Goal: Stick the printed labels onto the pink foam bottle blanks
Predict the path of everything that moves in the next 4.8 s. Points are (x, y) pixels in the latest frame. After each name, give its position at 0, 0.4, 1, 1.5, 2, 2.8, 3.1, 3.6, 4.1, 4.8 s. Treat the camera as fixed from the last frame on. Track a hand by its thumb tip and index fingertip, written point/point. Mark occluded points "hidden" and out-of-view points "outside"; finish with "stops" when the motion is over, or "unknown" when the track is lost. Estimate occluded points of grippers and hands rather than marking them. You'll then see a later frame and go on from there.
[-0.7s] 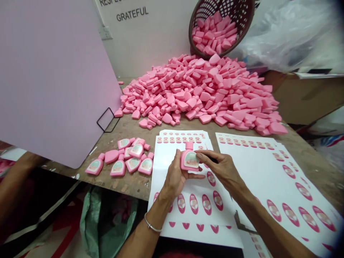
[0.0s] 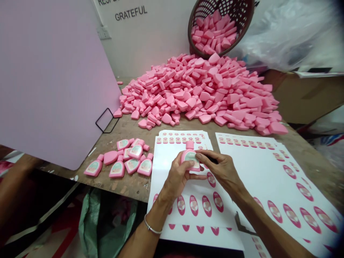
black tweezers: (210, 158) (210, 145) (209, 161) (222, 116) (216, 111) (222, 173) (224, 171) (222, 172) (312, 176) (222, 186)
pink foam bottle: (190, 158) (192, 159) (186, 161) (147, 154) (116, 149) stops
pink foam bottle: hidden hidden hidden hidden (199, 120) (172, 176) (172, 175) (170, 174) (169, 170) (185, 185)
mint green label: (191, 159) (193, 161) (186, 163) (147, 154) (116, 148) stops
white sticker sheet with pink labels: (190, 180) (190, 180) (190, 180) (190, 180) (190, 180) (190, 180) (190, 178) (192, 173) (261, 169) (265, 177)
left hand: (194, 159)/(197, 154) (200, 165)/(200, 158) (180, 153)/(195, 159) unknown
right hand: (197, 156)/(195, 153) (200, 154)/(206, 136) (197, 168)/(199, 150) (216, 117)/(220, 116) (203, 120)/(207, 122) (216, 171)/(224, 177) (218, 171)/(220, 176) (219, 173)/(218, 178) (295, 169)/(295, 173) (217, 183)/(216, 183)

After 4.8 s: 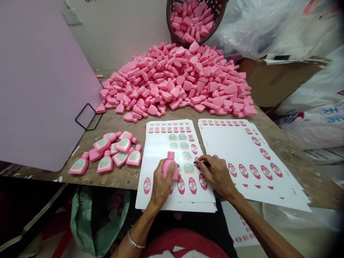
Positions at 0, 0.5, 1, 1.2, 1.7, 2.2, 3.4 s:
pink foam bottle: (170, 167) (181, 168) (181, 168) (181, 167) (181, 167) (177, 166) (181, 165)
mint green label: (189, 168) (189, 168) (189, 165) (189, 164) (190, 166) (190, 166) (181, 168)
left hand: (175, 162)/(175, 162) (183, 163)/(184, 162) (183, 163)/(184, 161) (183, 162)/(184, 161) (182, 162)/(184, 161) (178, 160)/(181, 161) (168, 156)/(186, 157)
right hand: (199, 162)/(199, 162) (198, 163)/(198, 165) (197, 163)/(198, 165) (198, 163)/(198, 165) (200, 166)/(202, 164) (197, 163)/(202, 165) (187, 167)/(186, 160)

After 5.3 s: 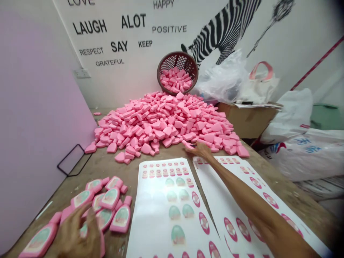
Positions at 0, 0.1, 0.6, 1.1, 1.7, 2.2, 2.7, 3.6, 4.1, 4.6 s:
black tweezers: (192, 145) (190, 153) (197, 212) (192, 226) (191, 228) (191, 224) (187, 226) (186, 205) (201, 165) (202, 142)
pink foam bottle: (188, 145) (183, 153) (164, 225) (166, 230) (162, 229) (166, 228) (166, 229) (166, 237) (129, 221) (104, 200)
mint green label: (178, 234) (178, 234) (178, 234) (178, 234) (176, 235) (169, 236) (166, 238) (165, 248) (130, 223) hidden
right hand: (187, 149)/(193, 147) (182, 161)/(189, 157) (194, 209)/(193, 211) (188, 223)/(189, 226) (184, 230)/(189, 230) (179, 227)/(175, 215) (173, 229)/(171, 221) (170, 217)/(173, 195) (193, 170)/(195, 162) (198, 144)/(201, 145)

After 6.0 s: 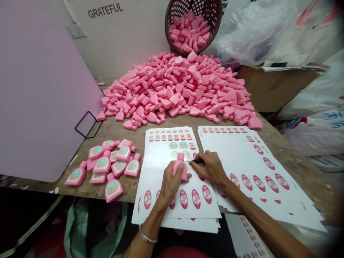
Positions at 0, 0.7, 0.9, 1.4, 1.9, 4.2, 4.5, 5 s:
black tweezers: (197, 161) (201, 163) (212, 159) (195, 166) (193, 167) hidden (197, 169) (188, 162)
pink foam bottle: (180, 168) (178, 167) (178, 166) (176, 168) (176, 168) (113, 166) stops
pink foam bottle: hidden hidden hidden hidden hidden (168, 193) (156, 181) (169, 170)
mint green label: (188, 165) (188, 165) (195, 159) (179, 170) (178, 170) (113, 165) stops
left hand: (184, 163)/(185, 164) (182, 161)/(183, 162) (176, 160)/(182, 162) (164, 159)/(181, 160) (167, 160)/(182, 162) (171, 188)/(177, 189) (158, 174)/(163, 175) (171, 164)/(174, 165)
right hand: (192, 162)/(196, 162) (193, 163)/(200, 163) (200, 158)/(202, 157) (183, 168)/(181, 162) (182, 168)/(181, 162) unknown

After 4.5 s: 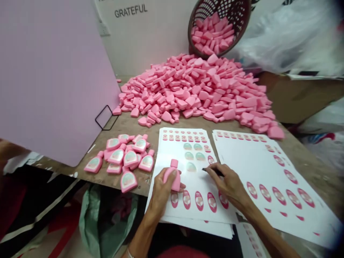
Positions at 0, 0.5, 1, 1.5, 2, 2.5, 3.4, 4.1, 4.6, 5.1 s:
black tweezers: (213, 171) (202, 163) (200, 164) (201, 164) (211, 164) (205, 167) (202, 166) (199, 157) (154, 155) hidden
pink foam bottle: (117, 156) (117, 156) (117, 156) (117, 156) (117, 156) (117, 156) (117, 156) (117, 156) (117, 156) (107, 166)
pink foam bottle: (131, 158) (131, 158) (131, 158) (131, 158) (131, 158) (131, 158) (131, 158) (131, 158) (131, 158) (123, 166)
pink foam bottle: (173, 177) (185, 169) (184, 169) (184, 168) (183, 167) (185, 168) (185, 166) (184, 179) (87, 159) (88, 176)
bunch of labelled pink bottles: (127, 153) (127, 153) (127, 153) (127, 153) (127, 153) (127, 153) (127, 153) (127, 153) (127, 153) (119, 162)
mint green label: (117, 156) (117, 156) (117, 156) (117, 156) (117, 156) (117, 156) (117, 156) (117, 156) (117, 156) (106, 165)
mint green label: (131, 158) (131, 158) (131, 158) (131, 158) (131, 158) (131, 158) (131, 158) (131, 158) (131, 158) (122, 165)
mint green label: (191, 167) (191, 167) (191, 167) (191, 167) (193, 164) (188, 169) (186, 169) (185, 180) (86, 158) (88, 176)
left hand: (176, 170)/(179, 172) (189, 162)/(189, 164) (187, 163)/(188, 164) (187, 162)/(187, 163) (176, 158)/(188, 163) (175, 157)/(191, 161) (196, 171)/(192, 162) (193, 181)/(192, 174) (90, 152)/(92, 150) (90, 172)/(94, 167)
right hand: (207, 168)/(207, 170) (199, 163)/(199, 163) (197, 164)/(199, 164) (194, 164)/(199, 164) (199, 162)/(198, 159) (194, 167)/(192, 163) (192, 166)/(190, 162) (186, 162)/(189, 149) (150, 173)/(153, 146) unknown

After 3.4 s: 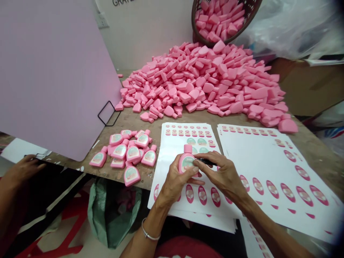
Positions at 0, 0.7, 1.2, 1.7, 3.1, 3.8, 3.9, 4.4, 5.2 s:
black tweezers: (205, 162) (203, 153) (156, 150) hidden (126, 158) (124, 191) (156, 156) (202, 147) (200, 168)
pink foam bottle: (120, 150) (120, 150) (120, 150) (110, 162) hidden hidden hidden hidden hidden
pink foam bottle: (133, 153) (133, 153) (133, 153) (126, 162) hidden hidden hidden hidden hidden
pink foam bottle: (188, 162) (186, 175) (91, 155) (94, 170) hidden hidden hidden hidden hidden
pink foam bottle: hidden hidden hidden hidden hidden hidden hidden (151, 118) (185, 170)
bunch of labelled pink bottles: (130, 149) (130, 149) (130, 149) (121, 158) (110, 168) hidden hidden hidden hidden
mint green label: (119, 150) (119, 150) (119, 150) (109, 161) hidden hidden hidden hidden hidden
mint green label: (133, 152) (133, 152) (133, 152) (126, 160) hidden hidden hidden hidden hidden
mint green label: (189, 164) (187, 176) (91, 154) (93, 171) hidden hidden hidden hidden hidden
left hand: (198, 167)/(194, 158) (196, 176)/(195, 169) (94, 147)/(96, 146) (95, 167)/(99, 162) (99, 145)/(112, 150) (82, 172)/(93, 172) (111, 148)/(117, 151) (158, 107)/(156, 106) (187, 164)/(190, 163)
right hand: (195, 162)/(193, 158) (189, 158)/(193, 145) (153, 168)/(155, 142) unknown

